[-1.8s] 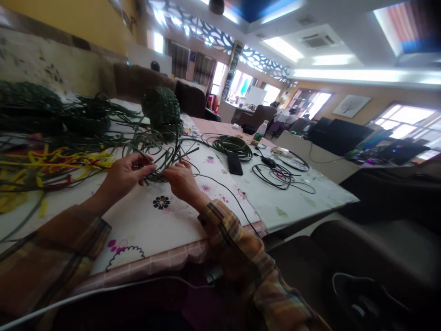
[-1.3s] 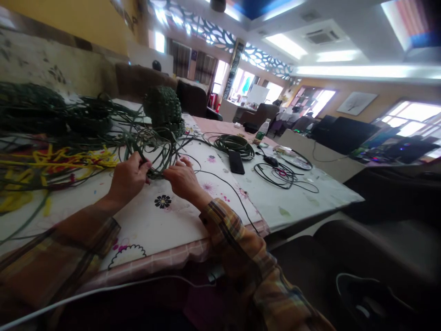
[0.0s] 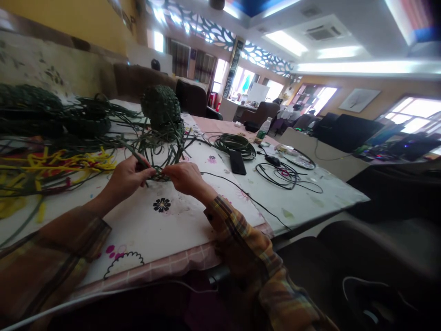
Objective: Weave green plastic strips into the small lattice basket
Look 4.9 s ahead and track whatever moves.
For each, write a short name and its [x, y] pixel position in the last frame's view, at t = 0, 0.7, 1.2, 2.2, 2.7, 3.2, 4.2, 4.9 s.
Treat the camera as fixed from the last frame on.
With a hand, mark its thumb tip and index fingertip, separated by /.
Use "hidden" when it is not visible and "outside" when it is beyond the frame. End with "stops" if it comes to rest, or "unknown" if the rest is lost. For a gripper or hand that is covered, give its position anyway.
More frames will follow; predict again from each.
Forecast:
small green lattice basket with loose strips: [158, 164] [158, 162] [158, 165] [162, 166] [158, 161] [156, 159] [138, 142] [140, 146]
left hand: [158, 171]/[149, 168] [160, 173]/[154, 170] [159, 175]/[153, 172] [159, 179]/[157, 179] [151, 172]/[150, 173] [155, 172]/[152, 175] [136, 160]/[132, 165] [140, 164]/[135, 170]
right hand: [169, 174]/[164, 177] [162, 174]/[157, 177] [167, 177]/[164, 182] [172, 165]/[170, 172] [183, 159]/[180, 161] [167, 168]/[171, 166] [206, 142]/[192, 148] [197, 155]/[194, 154]

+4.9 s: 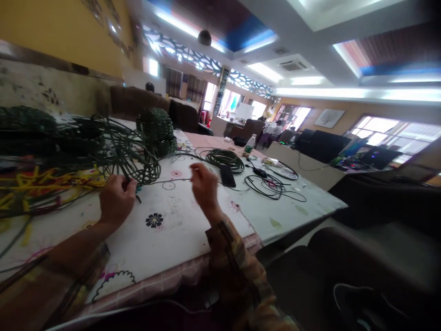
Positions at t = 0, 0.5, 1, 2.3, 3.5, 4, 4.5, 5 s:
small green lattice basket with loose strips: [135, 164] [143, 171] [144, 174] [151, 180] [148, 186] [149, 185] [156, 181] [161, 178]
left hand: [134, 180]/[129, 186] [142, 186]/[137, 190] [138, 184]/[138, 188] [146, 183]/[142, 189] [144, 182]/[143, 184] [140, 184]/[139, 187] [126, 173]/[126, 168] [151, 185]/[149, 187]
right hand: [188, 171]/[186, 170] [154, 184]/[157, 182] [145, 192]/[145, 191] [159, 191]/[155, 198] [145, 189]/[146, 198] [145, 203]/[141, 213] [173, 177]/[178, 182] [181, 171]/[183, 173]

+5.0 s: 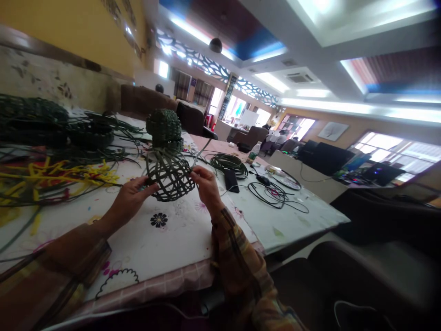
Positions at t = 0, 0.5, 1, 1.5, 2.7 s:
small green lattice basket with loose strips: [170, 177] [167, 175] [167, 190] [168, 190] [169, 194]
left hand: [160, 184]/[157, 186] [154, 180]/[149, 181] [142, 179]/[141, 179] [162, 200]/[163, 191] [166, 200]/[166, 190]
right hand: [190, 172]/[191, 175] [187, 172]/[187, 177] [176, 209]/[174, 215] [172, 213]/[171, 218] [170, 215]/[170, 218]

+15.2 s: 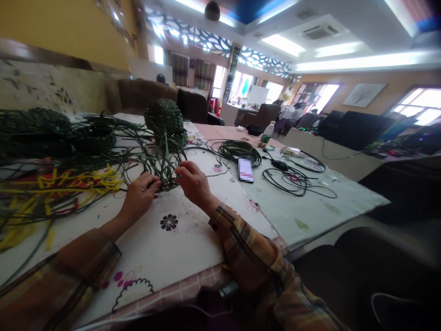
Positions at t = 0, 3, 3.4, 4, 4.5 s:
small green lattice basket with loose strips: [164, 172] [151, 166] [136, 159] [140, 161] [151, 172]
left hand: [163, 182]/[162, 185] [159, 178]/[152, 185] [141, 171]/[136, 178] [149, 174]/[143, 182] [160, 179]/[155, 187]
right hand: [175, 175]/[173, 174] [167, 178]/[167, 187] [176, 175]/[179, 187] [173, 175]/[170, 172] [164, 184]/[164, 182]

